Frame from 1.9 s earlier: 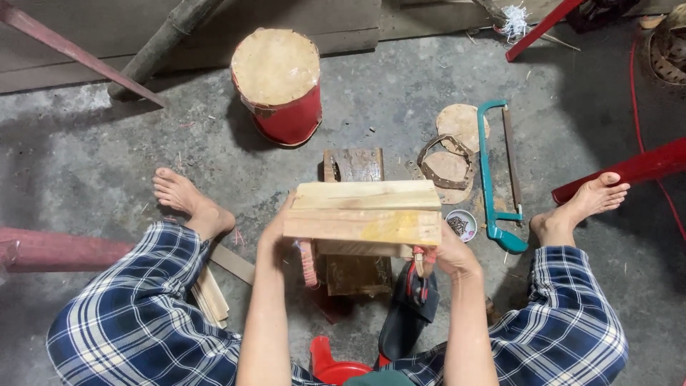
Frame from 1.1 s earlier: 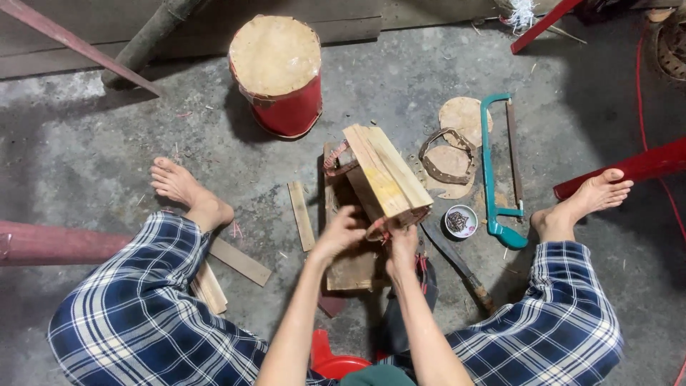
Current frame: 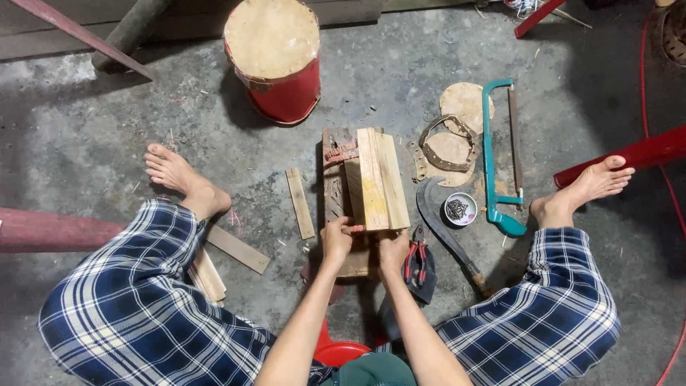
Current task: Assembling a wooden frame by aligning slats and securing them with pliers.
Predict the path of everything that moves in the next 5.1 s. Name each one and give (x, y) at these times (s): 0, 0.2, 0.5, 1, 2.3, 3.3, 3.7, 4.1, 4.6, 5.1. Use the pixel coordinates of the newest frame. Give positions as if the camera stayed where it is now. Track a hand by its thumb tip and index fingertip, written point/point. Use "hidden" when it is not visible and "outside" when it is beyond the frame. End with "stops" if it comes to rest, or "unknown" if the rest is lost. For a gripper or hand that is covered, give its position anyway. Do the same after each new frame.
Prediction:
left hand: (349, 232)/(354, 222) (355, 229)/(357, 223) (344, 216)/(351, 216) (341, 213)/(350, 220) (346, 229)/(352, 225) (347, 233)/(348, 222) (348, 235)/(349, 222) (352, 231)/(349, 225) (346, 238)/(350, 223) (348, 240)/(350, 225)
right hand: (383, 230)/(393, 222) (386, 235)/(398, 218) (378, 241)/(389, 226) (386, 243)/(393, 227) (447, 234)/(447, 229) (469, 212)/(460, 207) (466, 208)/(464, 205) (463, 210)/(461, 210) stops

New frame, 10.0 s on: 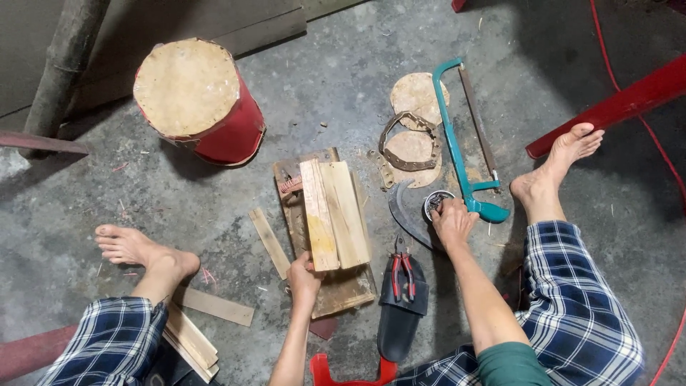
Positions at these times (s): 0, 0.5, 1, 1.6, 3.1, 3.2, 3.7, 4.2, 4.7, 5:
right hand: (434, 213)/(441, 213) (439, 210)/(440, 213) (437, 211)/(445, 210) (446, 210)/(446, 205) (453, 206)/(454, 202) (453, 207)/(454, 203) (440, 212)/(440, 210) (436, 210)/(437, 209) (437, 209)/(443, 210) (439, 206)/(443, 207)

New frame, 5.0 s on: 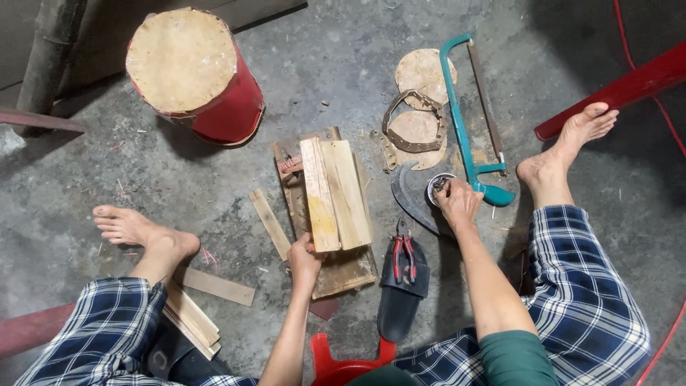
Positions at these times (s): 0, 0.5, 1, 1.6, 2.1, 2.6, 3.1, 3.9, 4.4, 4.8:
wooden slat frame with hoops: (330, 194) (333, 192) (333, 192) (337, 189) (341, 187) (337, 188) (334, 187) (341, 184) stops
left hand: (321, 251)/(322, 239) (322, 251)/(320, 238) (320, 250)/(321, 238) (321, 245)/(320, 235) (323, 235)/(326, 238) (321, 235)/(328, 241) (309, 232)/(324, 240) (318, 237)/(325, 243) (324, 236)/(324, 240) (327, 235)/(329, 239)
right hand: (443, 190)/(447, 190) (451, 190)/(451, 187) (450, 190)/(449, 189) (460, 183)/(462, 184) (390, 224)/(389, 222) (382, 229)/(386, 227) (353, 255)/(353, 252) (353, 247)/(360, 255) (347, 245)/(355, 255) (346, 245)/(354, 255)

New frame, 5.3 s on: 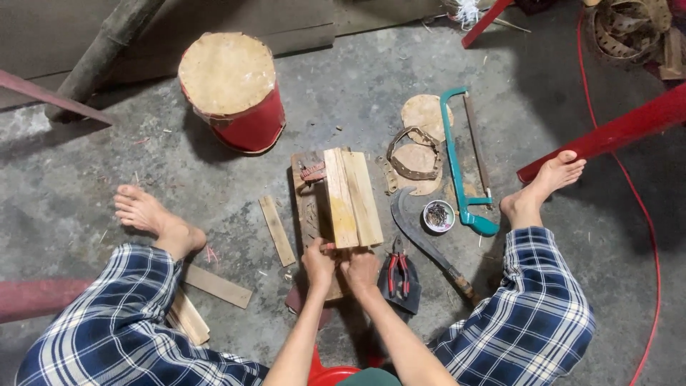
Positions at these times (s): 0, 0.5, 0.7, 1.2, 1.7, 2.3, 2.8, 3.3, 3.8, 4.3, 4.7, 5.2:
left hand: (332, 243)/(332, 247) (323, 247)/(319, 246) (336, 260)/(335, 252) (339, 257)/(336, 244) (339, 255)/(338, 245) (342, 253)/(340, 245) (336, 245)/(339, 248) (335, 244)/(338, 245) (340, 247)/(340, 244) (343, 253)/(338, 246) (344, 248)/(341, 247) (342, 247)/(339, 247)
right hand: (348, 258)/(351, 263) (348, 256)/(352, 260) (349, 257)/(351, 258) (349, 255)/(350, 257) (344, 253)/(349, 259) (342, 248)/(350, 263) (342, 248)/(351, 260) (342, 247)/(349, 258) (346, 249)/(351, 259) (349, 254)/(351, 260) (390, 262)/(394, 261) (395, 277)/(408, 261)

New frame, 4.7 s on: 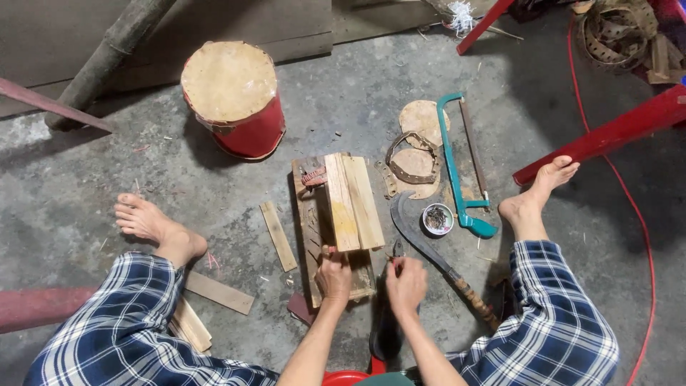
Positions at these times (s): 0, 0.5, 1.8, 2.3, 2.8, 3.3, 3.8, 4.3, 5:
red-handled pliers: (398, 258) (398, 262) (364, 271) stops
right hand: (392, 265)/(396, 264) (397, 280)/(410, 264) (360, 282)/(370, 272) (357, 279)/(367, 269) (360, 282)/(368, 274) stops

